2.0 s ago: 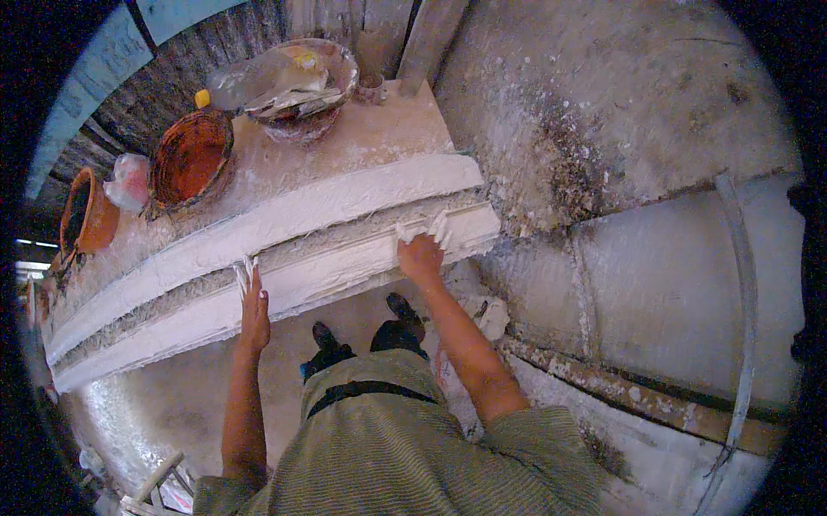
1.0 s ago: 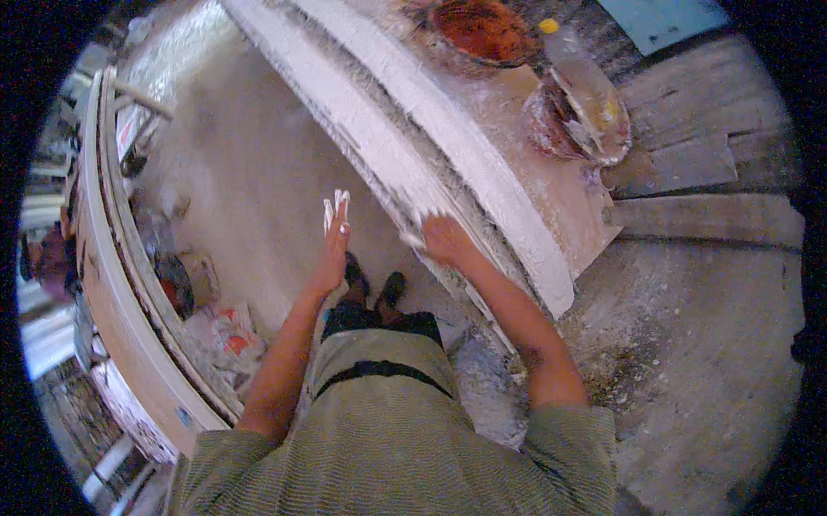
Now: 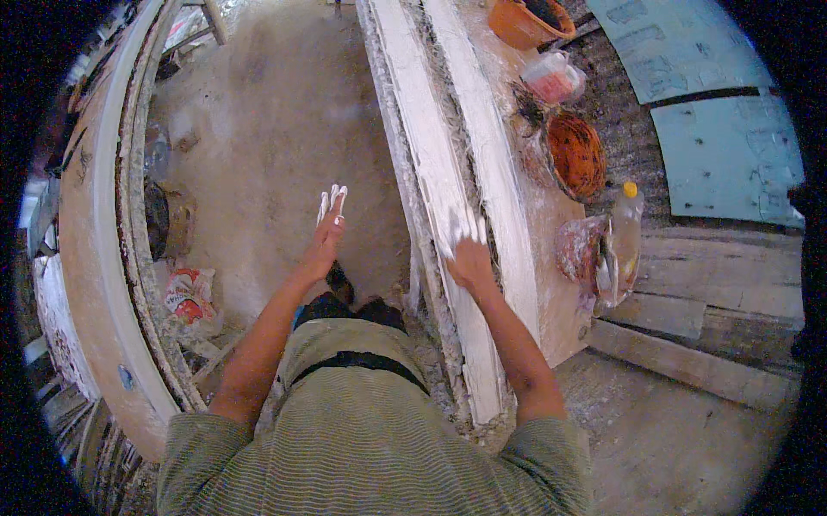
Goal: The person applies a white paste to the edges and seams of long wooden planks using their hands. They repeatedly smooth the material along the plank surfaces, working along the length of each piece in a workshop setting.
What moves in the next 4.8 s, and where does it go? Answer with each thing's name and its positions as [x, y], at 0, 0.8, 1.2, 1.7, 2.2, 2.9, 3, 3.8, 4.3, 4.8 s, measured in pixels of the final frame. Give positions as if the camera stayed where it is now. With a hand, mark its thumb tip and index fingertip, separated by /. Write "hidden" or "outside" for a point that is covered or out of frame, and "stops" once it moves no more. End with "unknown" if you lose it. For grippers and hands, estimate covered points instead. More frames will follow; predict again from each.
left hand: [342, 220]/[341, 192] [333, 186]/[334, 168] [368, 169]/[368, 151] [339, 177]/[339, 162] [333, 183]/[335, 172] [298, 211]/[299, 210] [299, 212]/[300, 210] [303, 199]/[306, 198] [297, 208]/[302, 207] [348, 160]/[355, 157]
right hand: [440, 256]/[459, 252] [424, 227]/[445, 222] [423, 220]/[433, 193] [418, 200]/[436, 185] [435, 282]/[459, 278] [407, 141]/[424, 129] [416, 168]/[434, 156] [426, 227]/[438, 200] [444, 252]/[457, 243] [428, 259]/[449, 257]

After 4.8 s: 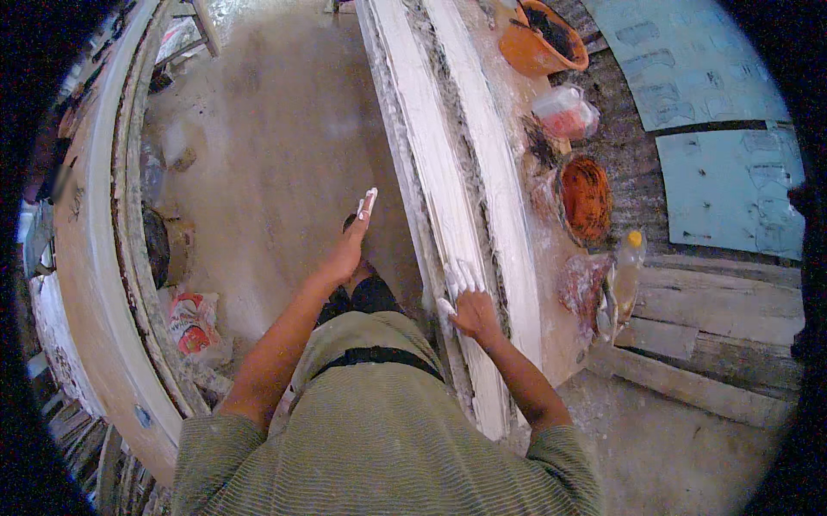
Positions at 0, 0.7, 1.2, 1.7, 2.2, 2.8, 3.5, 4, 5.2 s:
left hand: [363, 214]/[367, 205] [356, 72]/[355, 73] [311, 18]/[315, 29] outside/[284, 5] outside/[318, 5] outside outside outside outside
right hand: [440, 303]/[459, 297] [377, 71]/[395, 70] [364, 25]/[380, 27] outside [367, 46]/[383, 51] [360, 62]/[384, 73] outside outside outside

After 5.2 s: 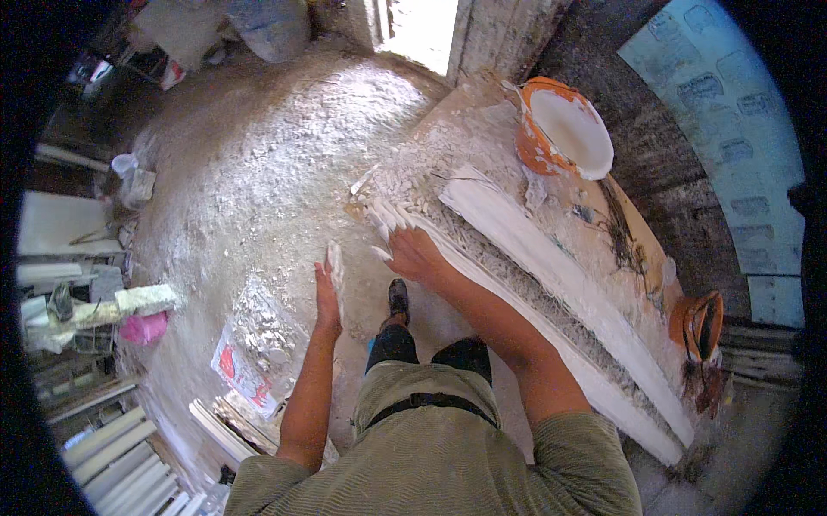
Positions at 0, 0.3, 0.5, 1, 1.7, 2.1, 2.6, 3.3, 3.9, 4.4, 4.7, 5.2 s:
thin dark wire strand: [455, 179] [455, 179] [455, 179] [475, 183] [431, 154] hidden hidden hidden hidden hidden hidden hidden
left hand: [316, 264]/[330, 254] [375, 203]/[374, 191] [446, 191]/[441, 170] [469, 188]/[471, 175] [414, 148]/[411, 145] [412, 148]/[410, 145] [401, 128]/[399, 121] [442, 155]/[434, 146] [435, 163]/[432, 158] [435, 165]/[430, 160] [433, 165]/[431, 160] [439, 158]/[439, 153]
right hand: [382, 260]/[398, 243] [488, 235]/[499, 230] [562, 254]/[562, 258] [554, 248]/[551, 255] [483, 158]/[497, 160] [497, 195]/[510, 190] [423, 188]/[426, 182] [463, 184]/[474, 176] [462, 205]/[485, 201] [538, 248]/[555, 268] [561, 279]/[573, 299] [555, 276]/[573, 293]

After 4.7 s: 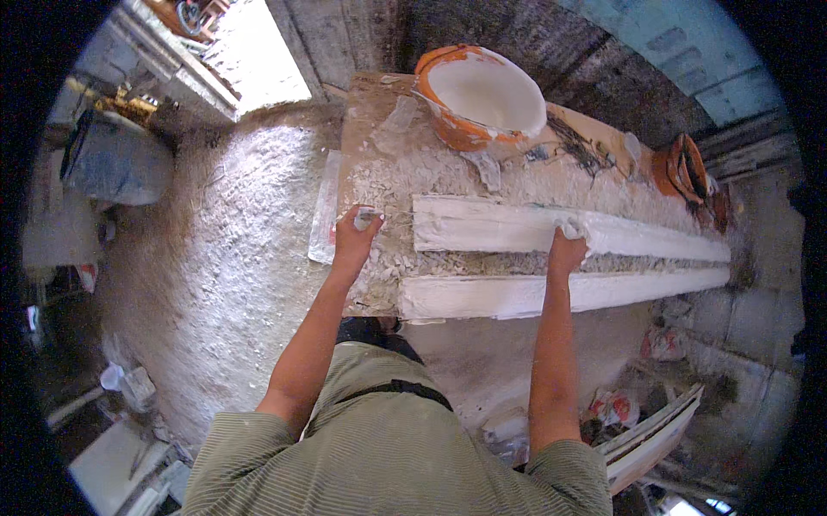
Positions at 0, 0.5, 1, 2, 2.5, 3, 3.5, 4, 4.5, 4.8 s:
left hand: [381, 218]/[375, 213] [383, 210]/[379, 203] [381, 223]/[367, 208] [404, 243]/[369, 218] [388, 234]/[363, 210] [379, 241]/[372, 226] [384, 234]/[386, 205] [407, 221]/[401, 206] [512, 241]/[512, 225] [520, 254]/[520, 238]
right hand: [554, 227]/[574, 235] [550, 232]/[573, 234] [464, 235]/[487, 223] [531, 256]/[541, 237] [436, 248]/[457, 234] [386, 231]/[409, 231] [517, 234]/[529, 242] [451, 234]/[470, 235] [518, 227]/[534, 228] [508, 207]/[521, 199]

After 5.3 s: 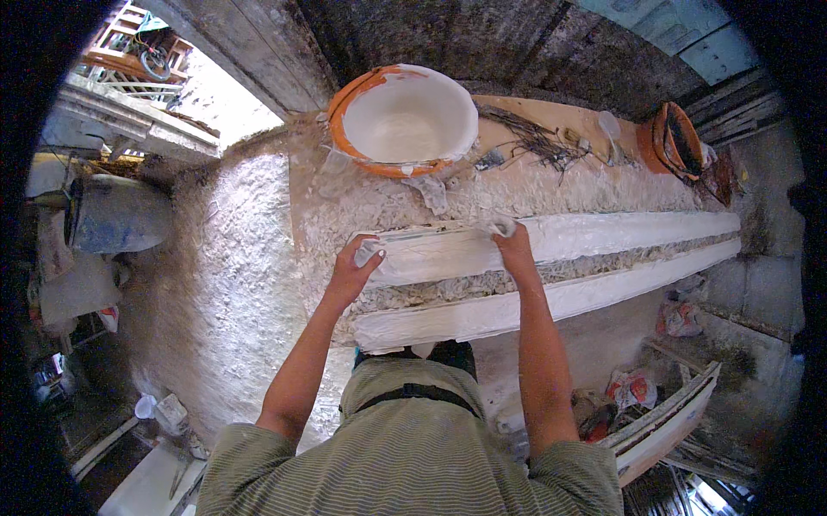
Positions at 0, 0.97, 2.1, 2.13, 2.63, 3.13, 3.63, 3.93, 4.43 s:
left hand: [385, 256]/[379, 243] [440, 236]/[439, 212] [453, 270]/[459, 235] [460, 272]/[467, 237] [431, 293]/[443, 262] [476, 279]/[489, 246] [594, 255]/[597, 227] [568, 276]/[576, 253] [569, 248]/[572, 221]
right hand: [486, 235]/[491, 221] [503, 205]/[521, 199] [490, 257]/[510, 246] [498, 257]/[518, 247] [467, 253]/[487, 252] [566, 227]/[572, 231] [614, 225]/[616, 227] [601, 239]/[603, 240] [584, 224]/[586, 227]

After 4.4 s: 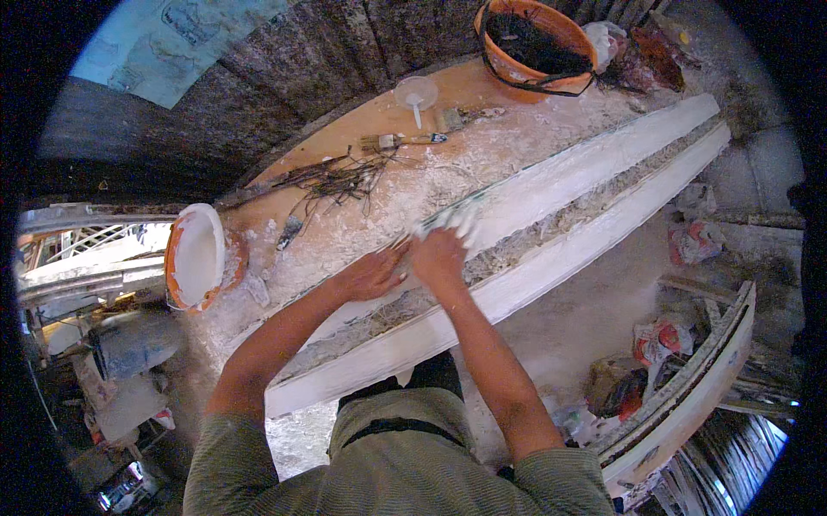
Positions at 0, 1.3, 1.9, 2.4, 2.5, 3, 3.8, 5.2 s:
left hand: [405, 280]/[408, 242] [246, 371]/[241, 347] [256, 356]/[262, 336] [253, 376]/[261, 359] [258, 374]/[266, 358] [300, 335]/[307, 310] [247, 371]/[246, 346] [263, 395]/[265, 386]
right hand: [414, 242]/[436, 236] [270, 376]/[274, 350] [261, 378]/[276, 371] [283, 347]/[303, 338] [274, 361]/[295, 353] [326, 301]/[347, 295] [323, 342]/[322, 332] [323, 376]/[323, 353]

